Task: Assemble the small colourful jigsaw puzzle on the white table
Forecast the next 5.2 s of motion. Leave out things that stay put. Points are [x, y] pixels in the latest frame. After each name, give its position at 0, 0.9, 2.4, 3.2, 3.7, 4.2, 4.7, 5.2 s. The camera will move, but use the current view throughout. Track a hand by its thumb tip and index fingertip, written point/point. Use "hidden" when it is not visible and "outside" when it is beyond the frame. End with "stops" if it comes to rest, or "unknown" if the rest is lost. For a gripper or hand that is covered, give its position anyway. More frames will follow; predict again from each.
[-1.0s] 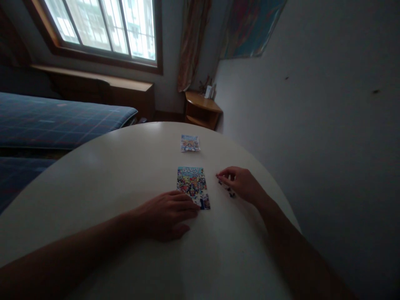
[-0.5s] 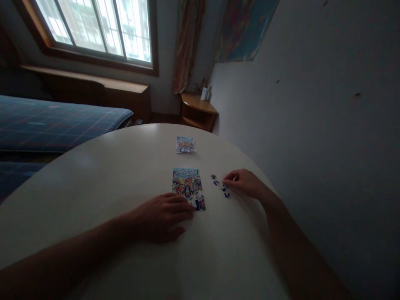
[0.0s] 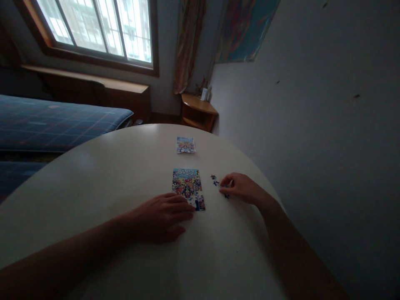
dark blue and white jigsaw piece: [222, 188] [188, 191] [183, 203] [182, 206] hidden hidden hidden hidden
dark blue patterned jigsaw piece: [227, 196] [227, 196] [227, 196] [227, 196] [227, 196] [227, 195] [225, 194] [200, 185]
left hand: [183, 229]/[193, 221] [181, 197]/[185, 191] [179, 201]/[181, 201] [175, 199]/[184, 191] [181, 211]/[190, 207] [181, 213]/[187, 215] [180, 214]/[187, 215] [180, 200]/[185, 199]
right hand: [221, 190]/[222, 187] [193, 188]/[193, 187] [188, 205]/[184, 201] [187, 208]/[182, 207] [230, 189]/[232, 191] [229, 199]/[227, 195] [225, 201]/[228, 199] [201, 188]/[198, 186]

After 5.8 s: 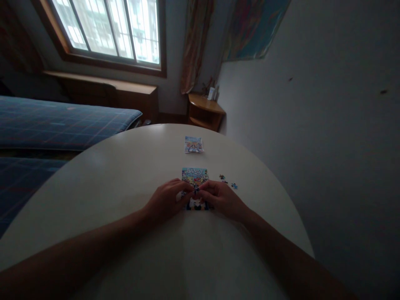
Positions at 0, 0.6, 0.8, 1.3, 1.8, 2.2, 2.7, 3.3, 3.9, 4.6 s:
dark blue patterned jigsaw piece: [196, 189] [196, 189] [196, 189] [194, 190] [205, 184] [206, 188] [203, 196] stops
left hand: [191, 193]/[192, 193] [190, 193]/[191, 195] [190, 193]/[190, 195] [190, 191]/[190, 194] [193, 210]/[199, 209] [194, 218]/[203, 214] stops
right hand: [196, 193]/[197, 194] [198, 193]/[197, 198] [199, 193]/[196, 198] [199, 195]/[195, 191] [207, 187]/[203, 185] [206, 189]/[205, 188] [204, 195]/[204, 196] stops

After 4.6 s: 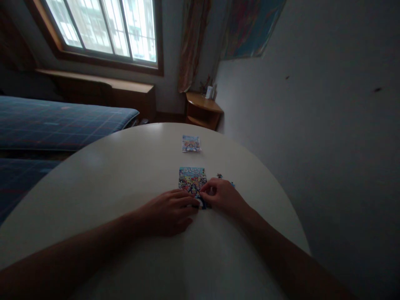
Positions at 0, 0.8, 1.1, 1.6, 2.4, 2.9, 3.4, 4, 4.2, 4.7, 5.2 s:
left hand: [191, 219]/[199, 214] [192, 220]/[198, 213] [192, 220]/[198, 214] [191, 216]/[199, 212] [186, 206]/[198, 199] [188, 207]/[197, 199] [186, 204]/[196, 197] [183, 202]/[195, 194] stops
right hand: [201, 194]/[201, 194] [201, 194]/[203, 196] [201, 194]/[203, 195] [201, 194]/[202, 195] [202, 201]/[199, 198] [210, 195]/[205, 196] [231, 184]/[231, 180] [233, 187]/[232, 185] [232, 188]/[232, 186] [232, 189]/[229, 184] [231, 190]/[231, 187]

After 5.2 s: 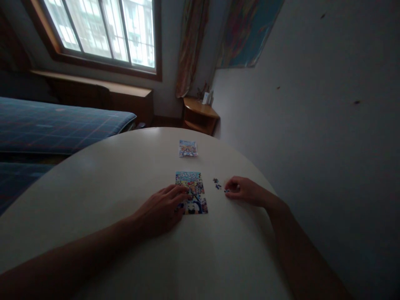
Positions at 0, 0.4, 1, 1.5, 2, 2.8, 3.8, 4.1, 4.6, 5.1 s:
light blue jigsaw piece: [226, 191] [222, 194] [187, 196] [189, 196] [193, 198] [190, 202] hidden hidden [191, 204] [191, 204]
dark multicoloured jigsaw piece: [218, 187] [218, 187] [218, 187] [218, 187] [218, 187] [218, 187] [218, 187] [219, 185] [219, 188] [197, 190]
left hand: [180, 207]/[192, 198] [180, 208]/[191, 198] [187, 198]/[188, 199] [185, 194]/[184, 198] [185, 203]/[189, 196] [184, 211]/[191, 197] [186, 211]/[195, 209] [185, 211]/[194, 209] [185, 210]/[194, 204] [183, 201]/[189, 196]
right hand: [227, 194]/[227, 191] [223, 199]/[222, 194] [189, 199]/[188, 197] [191, 198]/[189, 196] [194, 200]/[192, 199] [193, 204]/[191, 203] [220, 185]/[222, 183] [218, 188]/[218, 185] [220, 190]/[220, 187] [200, 192]/[198, 191]

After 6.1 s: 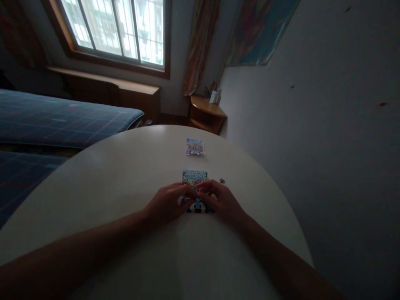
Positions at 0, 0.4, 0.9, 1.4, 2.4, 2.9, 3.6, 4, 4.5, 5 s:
reddish multicoloured jigsaw piece: [223, 181] [223, 181] [223, 181] [223, 181] [223, 181] [223, 181] [222, 180] [221, 182] [219, 183] [196, 193]
right hand: [198, 194]/[197, 188] [198, 194]/[199, 191] [200, 201]/[198, 191] [199, 203]/[196, 196] [200, 203]/[196, 197] [199, 203]/[195, 197] [224, 182]/[222, 178] [225, 184]/[220, 181] [221, 184]/[220, 184] [200, 196]/[200, 193]

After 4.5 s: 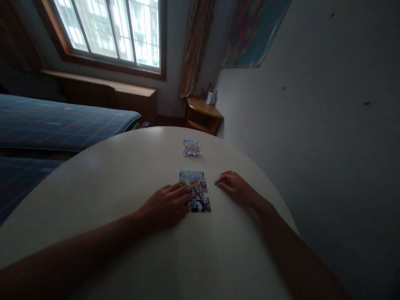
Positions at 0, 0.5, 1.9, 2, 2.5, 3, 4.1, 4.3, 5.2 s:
reddish multicoloured jigsaw piece: [216, 182] [194, 193] [208, 191] [208, 191] [205, 193] [205, 193] hidden hidden hidden
left hand: [186, 205]/[194, 200] [190, 197]/[191, 197] [190, 211]/[199, 203] [189, 211]/[199, 203] [189, 210]/[199, 203] [189, 211]/[199, 203] [187, 203]/[189, 181] [185, 200]/[186, 178] [186, 200]/[187, 180]
right hand: [218, 184]/[217, 184] [197, 195]/[198, 193] [209, 191]/[209, 191] [208, 193]/[207, 192] [205, 193]/[204, 193] [206, 194]/[205, 193] [201, 214]/[198, 178] [202, 218]/[197, 182] [200, 216]/[195, 202]

